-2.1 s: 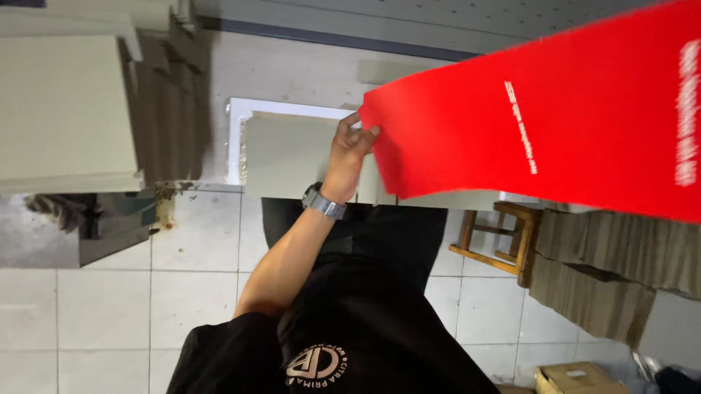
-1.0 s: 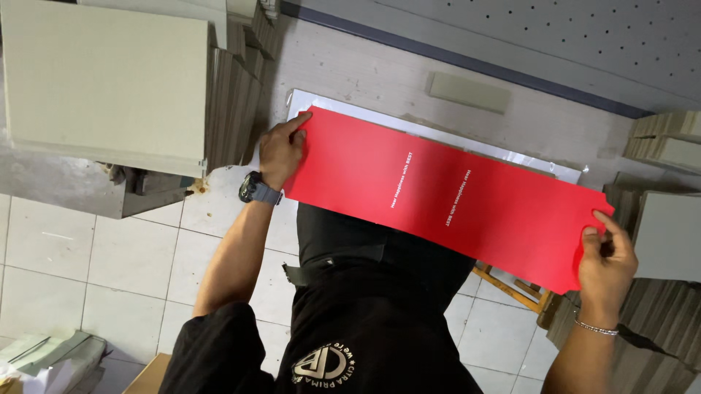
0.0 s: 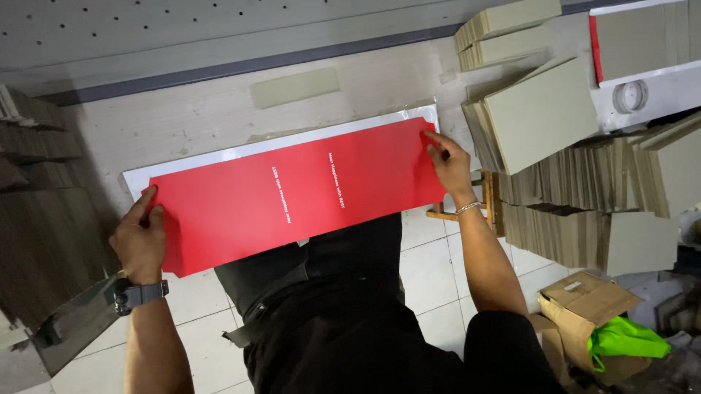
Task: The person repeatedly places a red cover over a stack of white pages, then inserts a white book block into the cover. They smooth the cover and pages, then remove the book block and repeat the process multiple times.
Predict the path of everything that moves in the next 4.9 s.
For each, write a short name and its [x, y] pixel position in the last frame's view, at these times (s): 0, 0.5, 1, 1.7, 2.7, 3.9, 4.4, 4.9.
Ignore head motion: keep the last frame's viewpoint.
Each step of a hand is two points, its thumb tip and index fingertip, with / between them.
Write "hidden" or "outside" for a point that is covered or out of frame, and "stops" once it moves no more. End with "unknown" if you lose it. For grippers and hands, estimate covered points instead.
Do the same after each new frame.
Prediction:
red printed cover sheet: [307, 189] [309, 188] [315, 182] [313, 179] [317, 180] outside [292, 12] [297, 17]
grey cardboard panel: [121, 248] [121, 248] [121, 248] [121, 248] [121, 248] [121, 248] [168, 47] [223, 18]
grey cardboard panel: [378, 197] [378, 197] [378, 197] [378, 197] [378, 197] [378, 197] outside outside
narrow grey cardboard strip: [294, 209] [294, 209] [294, 209] [294, 209] [294, 209] [294, 209] [260, 19] [287, 19]
narrow grey cardboard strip: [317, 216] [317, 216] [317, 216] [317, 216] [317, 216] [317, 216] [285, 12] [320, 13]
left hand: [155, 210]/[151, 189] [158, 209]/[154, 188] [189, 193]/[155, 185] [172, 199]/[150, 187] [174, 199]/[138, 188] outside [218, 98]/[210, 50] [228, 80]/[216, 34]
right hand: [431, 147]/[425, 132] [430, 147]/[424, 133] [305, 158]/[329, 136] [384, 153]/[405, 124] [277, 185]/[293, 143] outside [319, 99]/[314, 62] [317, 97]/[312, 67]

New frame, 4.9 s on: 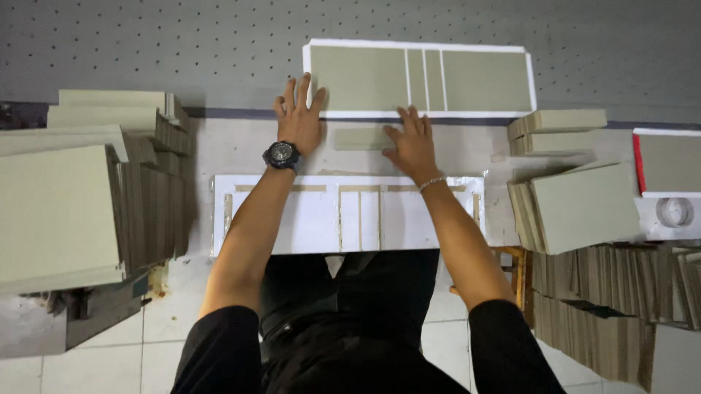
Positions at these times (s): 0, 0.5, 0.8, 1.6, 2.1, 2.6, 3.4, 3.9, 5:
narrow grey cardboard strip: hidden [372, 136] [372, 143] [338, 153] [345, 227] [349, 225] [363, 225] [350, 222] [350, 222]
narrow grey cardboard strip: hidden [378, 147] [378, 151] [371, 236] [369, 228] stops
grey cardboard panel: hidden hidden hidden hidden hidden hidden hidden [597, 210] [663, 320]
left hand: [319, 126]/[323, 92] [342, 139]/[341, 115] [344, 129]/[350, 118] [332, 167]/[330, 161] [348, 243]/[334, 245] [358, 243]/[349, 203] [398, 225]/[403, 188] [519, 228]/[549, 199] [599, 214]/[600, 214]
right hand: [385, 153]/[387, 129] [396, 139]/[404, 136] [390, 164]/[401, 148] [377, 265]/[380, 263] [373, 249]/[373, 259] [364, 231]/[369, 206] [431, 227]/[459, 203] [541, 253]/[595, 217] [627, 350]/[624, 368]

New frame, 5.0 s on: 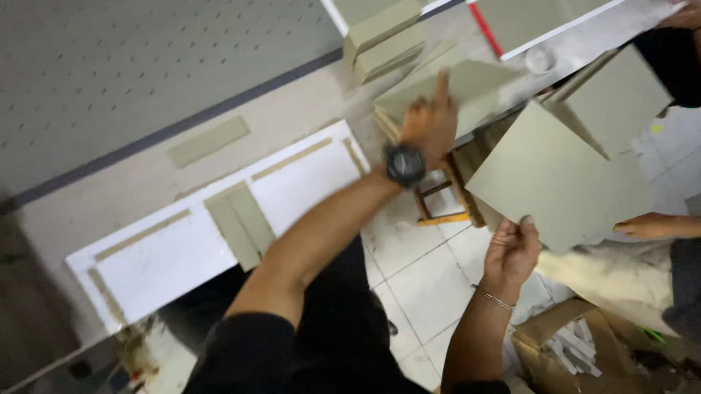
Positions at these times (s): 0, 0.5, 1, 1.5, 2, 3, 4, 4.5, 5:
red printed cover sheet: hidden hidden hidden hidden hidden hidden [15, 49] [167, 152] [267, 220]
grey cardboard panel: [542, 175] [337, 205] [323, 185] [298, 195] [298, 195] [285, 194] [249, 218] [249, 218] hidden
grey cardboard panel: [455, 93] [146, 145] [161, 277] [158, 276] [151, 276] [129, 273] [99, 297] [99, 297] hidden
left hand: [443, 107]/[445, 106] [178, 197]/[151, 167] [217, 292]/[203, 286] [205, 282]/[223, 285] [207, 274]/[227, 283] [193, 222]/[187, 216] [186, 234]/[176, 224] [118, 182]/[104, 190] [116, 287]/[100, 279]
right hand: [526, 218]/[527, 236] [350, 234]/[355, 244] [336, 206]/[345, 207] [262, 252]/[269, 235] [204, 251]/[196, 219] [273, 196]/[266, 172] [58, 6]/outside unknown

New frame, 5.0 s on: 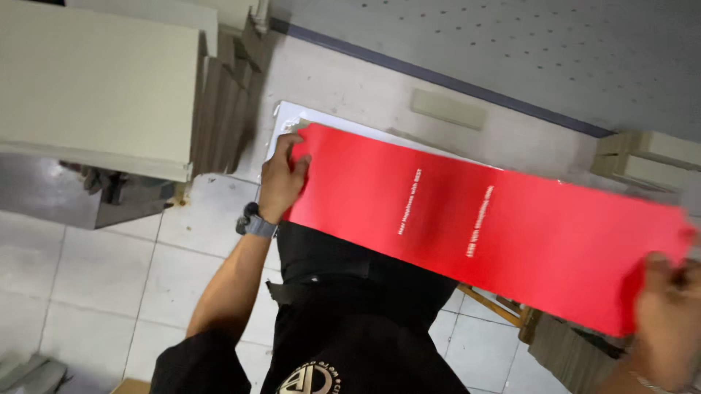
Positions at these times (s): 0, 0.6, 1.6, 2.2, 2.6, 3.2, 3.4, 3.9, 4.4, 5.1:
red printed cover sheet: [460, 217] [419, 206] [404, 197] [403, 196] stops
left hand: [306, 159]/[301, 143] [288, 152]/[297, 130] [288, 149]/[292, 131] [288, 149]/[291, 128] [312, 145]/[297, 127] [305, 145]/[298, 127] [305, 145]/[297, 128] [306, 145]/[299, 127] [314, 152]/[301, 127] [296, 198]/[314, 177]

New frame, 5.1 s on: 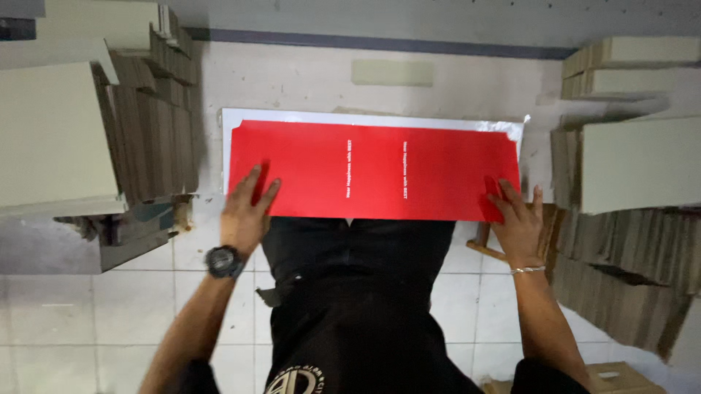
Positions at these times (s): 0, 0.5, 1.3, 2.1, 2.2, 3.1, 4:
red printed cover sheet: [376, 171] [398, 1] outside hidden hidden hidden hidden
narrow grey cardboard strip: hidden [385, 5] outside hidden hidden hidden hidden
narrow grey cardboard strip: hidden [415, 7] outside hidden hidden hidden hidden
grey cardboard panel: hidden [506, 6] outside hidden hidden hidden hidden
grey cardboard panel: hidden [292, 5] outside hidden hidden hidden hidden
narrow grey cardboard strip: hidden hidden [394, 67] [362, 186] [365, 186] [369, 175] [376, 177]
narrow grey cardboard strip: hidden hidden [396, 74] [394, 197] [391, 197] [391, 176] [395, 174]
left hand: [267, 203]/[276, 179] outside [361, 76]/[360, 47] [358, 178]/[355, 184] [361, 177]/[355, 184] [377, 187]/[373, 141] [419, 174]/[429, 128]
right hand: [488, 202]/[492, 192] outside [411, 83]/[421, 59] [399, 197]/[400, 210] [397, 197]/[397, 214] [387, 176]/[392, 149] [455, 173]/[491, 145]

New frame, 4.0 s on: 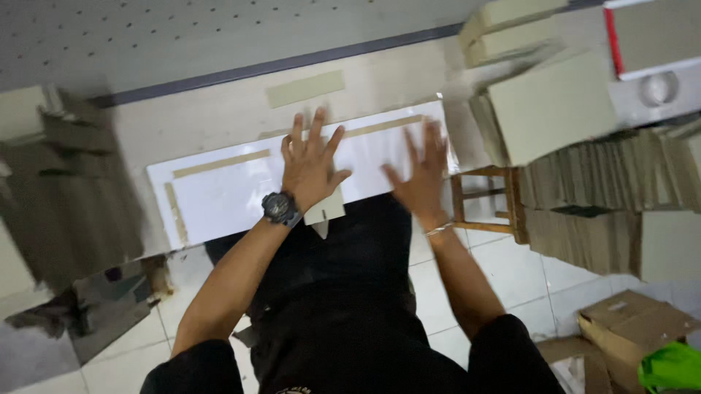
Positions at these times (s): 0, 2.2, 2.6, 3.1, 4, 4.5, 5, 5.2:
grey cardboard panel: [553, 107] [459, 189] [395, 168] [391, 158] stops
grey cardboard panel: hidden [432, 23] [214, 179] [222, 212] [235, 199] stops
left hand: [349, 173]/[343, 128] [345, 53]/[365, 20] [204, 217]/[207, 211] [227, 246]/[249, 233] [244, 237]/[263, 220] [280, 216]/[276, 187] [312, 184]/[298, 150] [310, 181]/[294, 146]
right hand: [383, 163]/[405, 128] [459, 232]/[477, 234] [404, 195]/[410, 193] [402, 193]/[405, 199] [280, 203]/[280, 170] [340, 161]/[343, 133] [347, 162]/[352, 138] [346, 162]/[351, 136]

